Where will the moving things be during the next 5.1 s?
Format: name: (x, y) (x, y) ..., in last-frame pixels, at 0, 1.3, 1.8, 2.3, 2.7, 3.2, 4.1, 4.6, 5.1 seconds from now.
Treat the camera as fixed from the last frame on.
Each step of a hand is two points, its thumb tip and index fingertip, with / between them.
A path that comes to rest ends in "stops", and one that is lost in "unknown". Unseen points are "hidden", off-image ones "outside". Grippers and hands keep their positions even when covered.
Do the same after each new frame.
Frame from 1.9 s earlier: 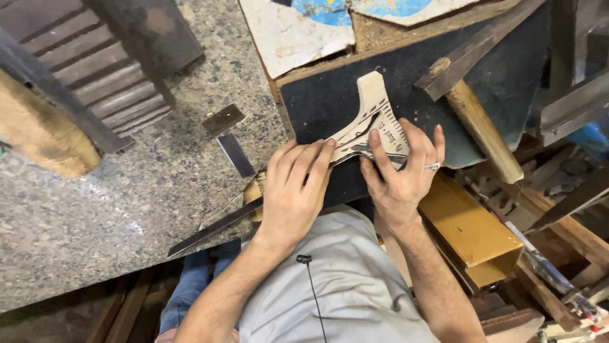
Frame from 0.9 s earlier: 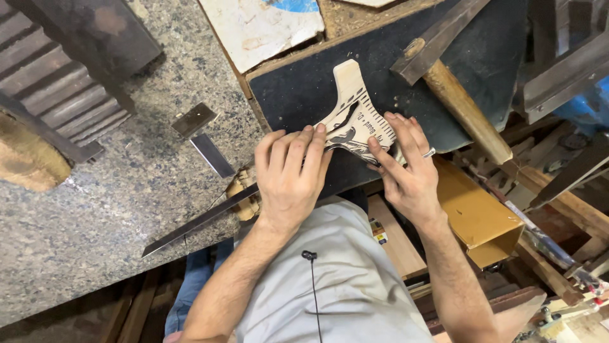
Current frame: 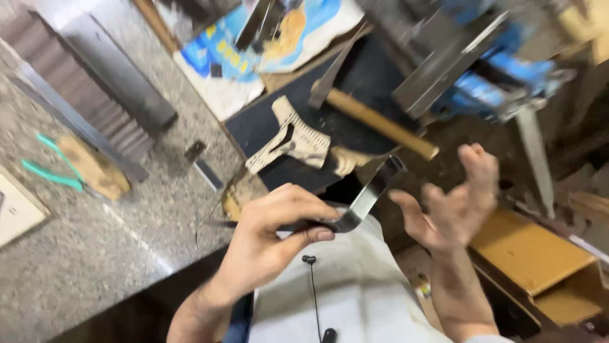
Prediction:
bent steel strip: (328, 225) outside outside outside outside outside outside outside (269, 246)
long steel bender lever: (536, 157) (524, 192) (530, 200) (530, 205) (521, 199) (510, 189) (503, 176) (526, 182) (526, 182)
left hand: (330, 238)/(334, 216) outside outside outside outside outside outside outside (281, 242)/(283, 204)
right hand: (394, 198)/(425, 187) (570, 233)/(579, 222) (567, 238)/(576, 229) (564, 241)/(574, 234) (561, 241)/(571, 234) (550, 225)/(558, 223) (532, 213)/(545, 214) (552, 175)/(581, 154) (349, 191)/(325, 184)

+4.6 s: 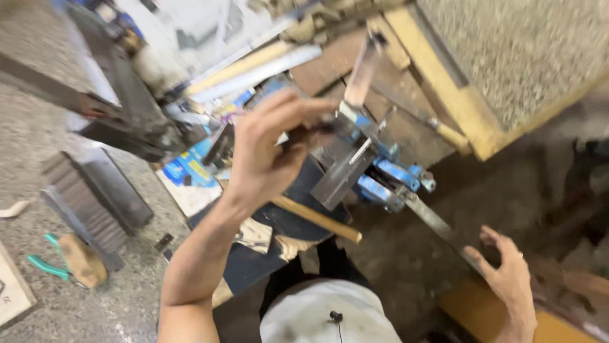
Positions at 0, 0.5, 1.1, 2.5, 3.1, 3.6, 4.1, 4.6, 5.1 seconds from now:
bent steel strip: (328, 122) (198, 298) (215, 277) (194, 283) (197, 284) (199, 286) (200, 286) (195, 286) (204, 270)
three-armed plywood template: (251, 233) (251, 233) (254, 243) (253, 240) (252, 237) (253, 237) (251, 237) (244, 239) (239, 239)
left hand: (318, 136)/(332, 108) (204, 293)/(211, 268) (218, 279)/(220, 268) (224, 257)/(216, 244) (223, 254)/(216, 242) (227, 257)/(215, 242) (227, 257)/(216, 243) (211, 266)/(205, 254) (209, 275)/(216, 256)
right hand: (467, 247)/(485, 228) (246, 257)/(224, 251) (254, 272)/(244, 251) (257, 266)/(251, 249) (268, 269)/(249, 253) (271, 268)/(253, 253) (272, 269)/(253, 253) (269, 268)/(251, 253) (259, 268)/(249, 258)

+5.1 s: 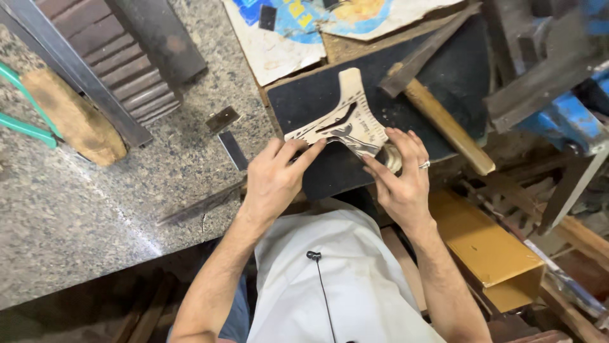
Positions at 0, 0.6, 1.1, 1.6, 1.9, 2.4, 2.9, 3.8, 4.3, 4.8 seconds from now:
bent steel strip: (285, 155) (431, 222) (470, 227) (608, 241) (599, 173) (579, 157) (570, 159) outside (331, 182) (253, 172)
three-armed plywood template: (346, 119) (347, 112) (347, 112) (347, 112) (347, 112) (347, 112) (347, 112) (347, 112) (347, 112) (330, 119)
wooden-handled hammer: (428, 105) (428, 105) (440, 120) (553, 235) (583, 249) (588, 217) (601, 207) (558, 236) (449, 155) (429, 157)
left hand: (296, 165)/(321, 142) (432, 245)/(448, 207) (461, 246)/(477, 217) (584, 245)/outside (585, 179)/(599, 167) (565, 158)/(576, 151) (554, 161)/(567, 153) (603, 227)/outside (327, 193)/(350, 167) (295, 163)/(306, 143)
right hand: (368, 168)/(365, 154) (511, 197)/(515, 200) (445, 150)/(469, 126) (523, 238)/(527, 226) (567, 249)/(565, 240) (566, 225)/outside (573, 213)/outside (533, 246)/(579, 227) (437, 179)/(459, 147) (339, 173)/(339, 139)

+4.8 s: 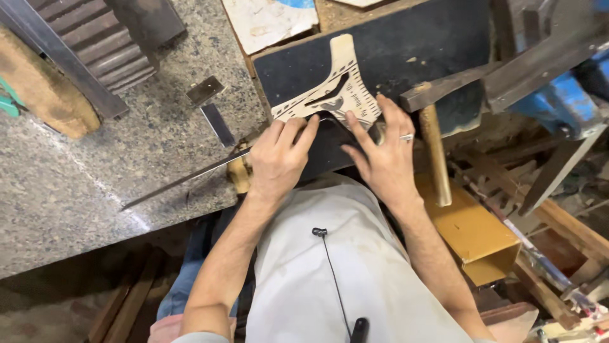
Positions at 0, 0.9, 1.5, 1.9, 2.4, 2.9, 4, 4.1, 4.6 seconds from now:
bent steel strip: (262, 145) (252, 136) (241, 137) (243, 136) (247, 138) (437, 61) outside outside outside
three-armed plywood template: (338, 93) (346, 87) (349, 93) (345, 90) (345, 90) (328, 77) stops
long steel bender lever: (557, 171) (557, 171) (557, 171) (557, 171) (557, 171) (557, 171) (526, 158) stops
left hand: (303, 137)/(314, 116) (315, 112)/(313, 87) (287, 123)/(293, 102) (291, 122)/(304, 104) (296, 125)/(308, 108) (424, 69)/(461, 36) outside outside outside
right hand: (345, 148)/(346, 113) (352, 139)/(352, 114) (350, 139)/(352, 115) (351, 141)/(352, 116) (352, 141)/(352, 119) (515, 165)/(597, 148) (538, 195)/(547, 200) (542, 202)/(548, 206) (537, 203)/(549, 203)

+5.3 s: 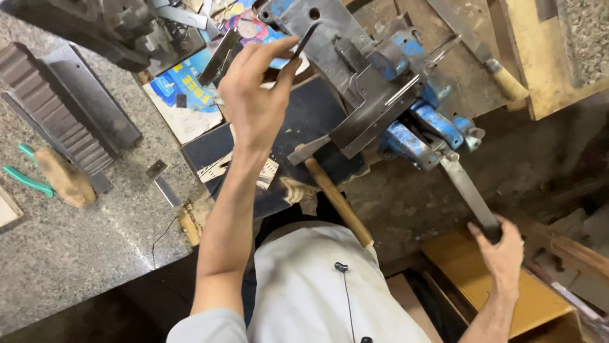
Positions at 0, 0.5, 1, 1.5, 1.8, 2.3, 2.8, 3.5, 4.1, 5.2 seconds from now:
bent steel strip: (298, 50) (205, 202) (181, 192) (187, 193) (188, 194) (185, 193) (188, 194) (194, 199) (189, 193) (346, 28)
three-armed plywood template: (233, 167) (233, 167) (245, 155) (247, 152) (244, 154) (238, 151) (241, 155) (242, 158) (236, 147) (236, 147)
long steel bender lever: (470, 195) (478, 203) (478, 203) (478, 203) (478, 203) (478, 203) (478, 203) (478, 203) (478, 203) (497, 212)
left hand: (295, 61)/(293, 37) (224, 198)/(226, 194) (212, 179)/(203, 162) (223, 173)/(212, 156) (223, 174)/(213, 157) (224, 172)/(214, 158) (198, 188)/(187, 164) (195, 201)/(197, 188) (187, 199)/(192, 188) (341, 36)/(350, 17)
right hand: (470, 227)/(493, 224) (281, 224)/(279, 192) (266, 191)/(247, 168) (268, 188)/(251, 166) (268, 189)/(251, 168) (244, 177)/(228, 156) (245, 172)/(237, 156) (249, 175)/(243, 160) (246, 186)/(242, 159) (516, 257)/(532, 260)

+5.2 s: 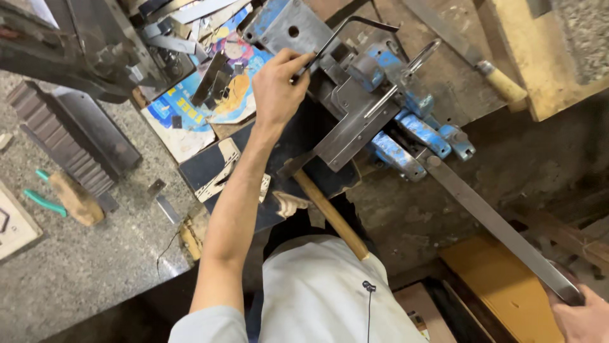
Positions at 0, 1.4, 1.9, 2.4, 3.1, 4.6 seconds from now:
bent steel strip: (309, 65) (315, 59) (308, 54) (306, 51) (230, 204) (97, 274)
three-armed plywood template: (225, 174) (225, 174) (225, 174) (225, 174) (225, 174) (224, 147)
long steel bender lever: (501, 229) (472, 214) (479, 214) stops
left hand: (306, 73)/(312, 55) (308, 67)/(315, 55) (302, 65)/(306, 52) (289, 59)/(302, 48) (243, 218)/(213, 204) (64, 248)/(61, 212)
right hand: (521, 279)/(540, 282) (506, 267)/(517, 264) (511, 264)/(529, 254) (496, 240)/(511, 239) (328, 273)/(342, 240) (208, 165)/(202, 141)

